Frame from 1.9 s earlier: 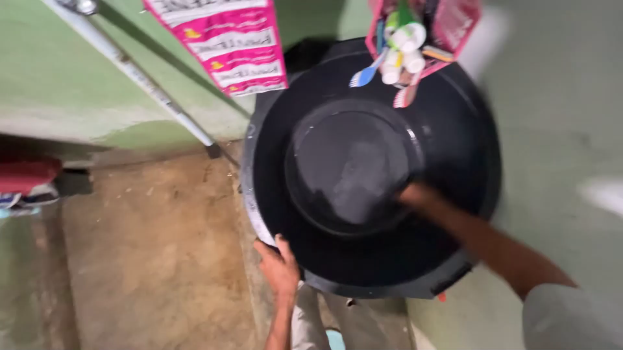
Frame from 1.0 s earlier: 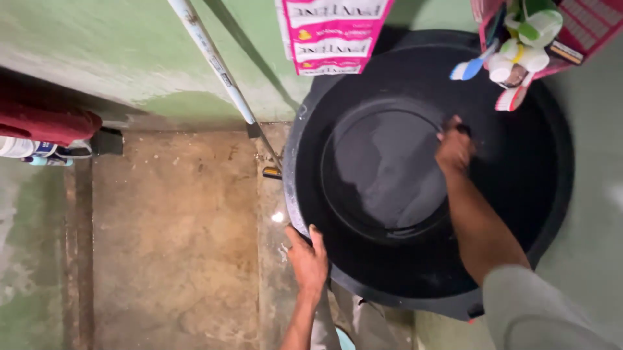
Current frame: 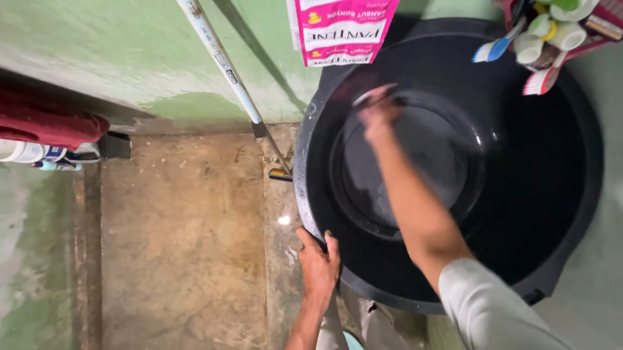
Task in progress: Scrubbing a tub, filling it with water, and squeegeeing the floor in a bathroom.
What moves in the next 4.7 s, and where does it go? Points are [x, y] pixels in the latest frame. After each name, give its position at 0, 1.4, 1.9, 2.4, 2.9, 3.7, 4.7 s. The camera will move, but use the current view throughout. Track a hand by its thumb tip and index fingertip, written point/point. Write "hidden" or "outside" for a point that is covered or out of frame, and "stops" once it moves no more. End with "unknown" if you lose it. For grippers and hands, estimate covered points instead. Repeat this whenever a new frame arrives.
large black plastic tub: [434, 165] [446, 168] [431, 159] [440, 153] [428, 162] [424, 159] [432, 153]
small scrub brush: [374, 96] [401, 89] [484, 197] [434, 77] [414, 240] [389, 234] [375, 183]
left hand: [330, 232]/[313, 234] [334, 233]/[310, 224] [327, 222]/[307, 215] [334, 224]/[317, 224] [330, 226]/[308, 221] [331, 217]/[307, 208] [329, 216]/[308, 211]
right hand: [346, 132]/[345, 121] [431, 89]/[413, 85] [464, 210]/[469, 208] [340, 115]/[346, 118] [407, 236]/[407, 235] [379, 237]/[380, 230] [381, 177]/[380, 168]

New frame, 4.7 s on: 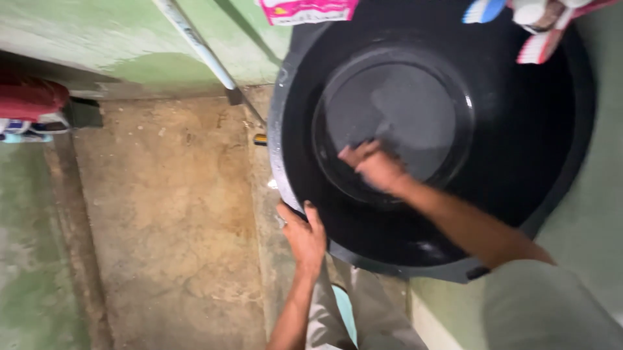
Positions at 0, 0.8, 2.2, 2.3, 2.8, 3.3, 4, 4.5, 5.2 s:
large black plastic tub: [419, 124] [439, 131] [416, 124] [413, 131] [409, 122] [426, 132] [425, 131] [413, 130] [427, 117]
small scrub brush: [358, 152] [348, 120] [411, 100] [398, 119] [412, 166] [410, 61] [407, 58] [409, 191] [355, 71]
left hand: [306, 201]/[284, 196] [316, 205]/[297, 204] [313, 200]/[292, 200] [313, 201]/[293, 201] [308, 200]/[288, 201] [317, 203]/[295, 200] [316, 204]/[292, 200] [316, 201]/[294, 199] [315, 197]/[295, 195]
right hand: [365, 145]/[363, 135] [349, 116]/[353, 119] [366, 169]/[368, 168] [372, 168]/[365, 162] [403, 174]/[403, 164] [389, 64]/[392, 71] [401, 65]/[401, 55] [405, 192]/[412, 193] [349, 83]/[350, 79]

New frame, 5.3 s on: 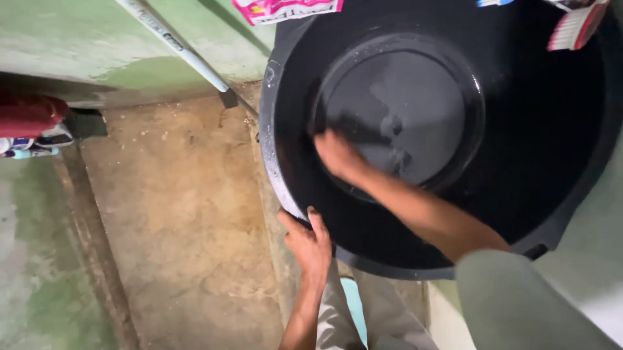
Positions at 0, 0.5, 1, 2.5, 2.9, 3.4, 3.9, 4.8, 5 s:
large black plastic tub: [426, 117] [417, 115] [418, 120] [401, 142] [399, 154] [427, 192] [424, 206] [428, 203] [425, 196]
small scrub brush: [323, 142] [326, 151] [391, 203] [480, 174] [340, 224] [526, 127] [486, 197] [285, 93] [330, 49]
left hand: [309, 210]/[290, 211] [309, 208]/[288, 204] [306, 211]/[282, 209] [304, 210]/[285, 208] [304, 215]/[288, 213] [300, 239]/[270, 230] [296, 258]/[263, 250] [289, 256]/[255, 247] [283, 255]/[257, 242]
right hand: [326, 141]/[323, 136] [325, 154]/[323, 151] [372, 211]/[377, 208] [455, 189]/[456, 186] [342, 221]/[343, 216] [491, 165]/[495, 158] [467, 218]/[468, 207] [306, 76]/[297, 83] [330, 36]/[320, 44]

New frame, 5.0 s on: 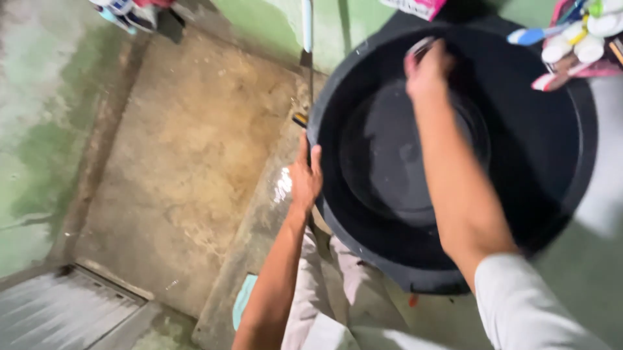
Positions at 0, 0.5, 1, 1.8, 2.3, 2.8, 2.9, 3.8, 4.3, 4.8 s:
large black plastic tub: [440, 152] [444, 147] [441, 150] [444, 138] [455, 134] [467, 137] [466, 142] [448, 137] stops
small scrub brush: [421, 51] [352, 198] [531, 92] [515, 120] [369, 187] [451, 45] [497, 64] [540, 119] [544, 154] [492, 209]
left hand: [317, 146]/[303, 130] [305, 146]/[306, 128] [323, 149]/[304, 133] [326, 145]/[306, 130] [327, 144]/[308, 130] [335, 138]/[317, 124] stops
right hand: [426, 41]/[416, 44] [348, 181]/[349, 191] [519, 57]/[507, 58] [428, 74]/[423, 77] [368, 185]/[369, 174] [472, 69]/[456, 54] [493, 85]/[480, 70] [524, 130]/[522, 118] [528, 166]/[525, 160] [474, 215]/[480, 216]

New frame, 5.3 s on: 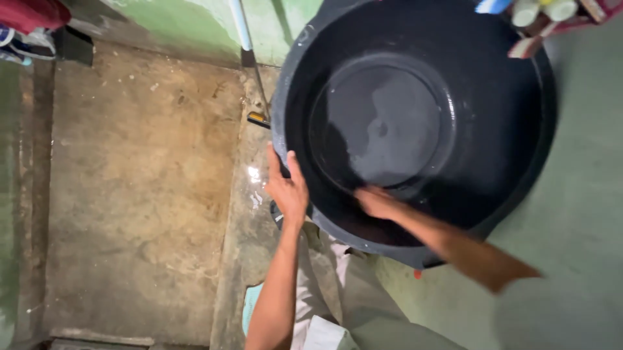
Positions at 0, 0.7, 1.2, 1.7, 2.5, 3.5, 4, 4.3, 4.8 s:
large black plastic tub: [404, 124] [410, 114] [408, 115] [412, 111] [415, 110] [412, 111] [415, 114] [413, 111] [416, 120]
small scrub brush: [366, 196] [363, 166] [332, 139] [421, 66] [361, 67] [452, 123] [329, 125] [330, 131] [410, 120]
left hand: [290, 153]/[269, 143] [291, 148]/[270, 138] [291, 148]/[270, 140] [292, 149]/[270, 139] [298, 145]/[275, 135] [295, 144]/[274, 135] [299, 143]/[278, 132] [300, 137]/[277, 127] [318, 151]/[296, 136]
right hand: [358, 193]/[354, 189] [370, 164]/[354, 150] [334, 140]/[338, 131] [413, 79]/[414, 56] [359, 66]/[359, 74] [441, 127]/[457, 106] [327, 123]/[331, 117] [353, 119]/[353, 110] [414, 116]/[421, 101]

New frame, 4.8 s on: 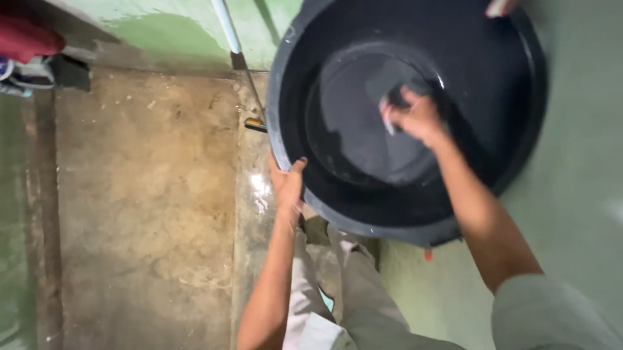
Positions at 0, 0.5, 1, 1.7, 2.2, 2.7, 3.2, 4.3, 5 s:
large black plastic tub: [397, 113] [385, 116] [290, 183] [343, 192] [362, 186] stops
small scrub brush: [392, 113] [454, 156] [358, 218] [382, 222] [387, 209] [400, 203] [404, 195] [403, 194] [397, 190]
orange tap handle: [428, 255] [428, 255] [428, 255] [428, 255] [428, 255] [468, 228] [447, 199] stops
left hand: [303, 160]/[278, 148] [307, 186]/[291, 177] [252, 265]/[246, 255] [308, 243]/[306, 245] [372, 206]/[373, 207] [404, 195]/[394, 194] [400, 179]/[399, 178] [391, 182]/[390, 182] [392, 187]/[383, 184]
right hand: [395, 109]/[401, 92] [443, 166]/[458, 146] [359, 227]/[363, 207] [378, 224]/[389, 211] [396, 211]/[390, 205] [463, 239]/[466, 227] [430, 217]/[427, 208] [418, 192]/[417, 187] [413, 194]/[417, 189]

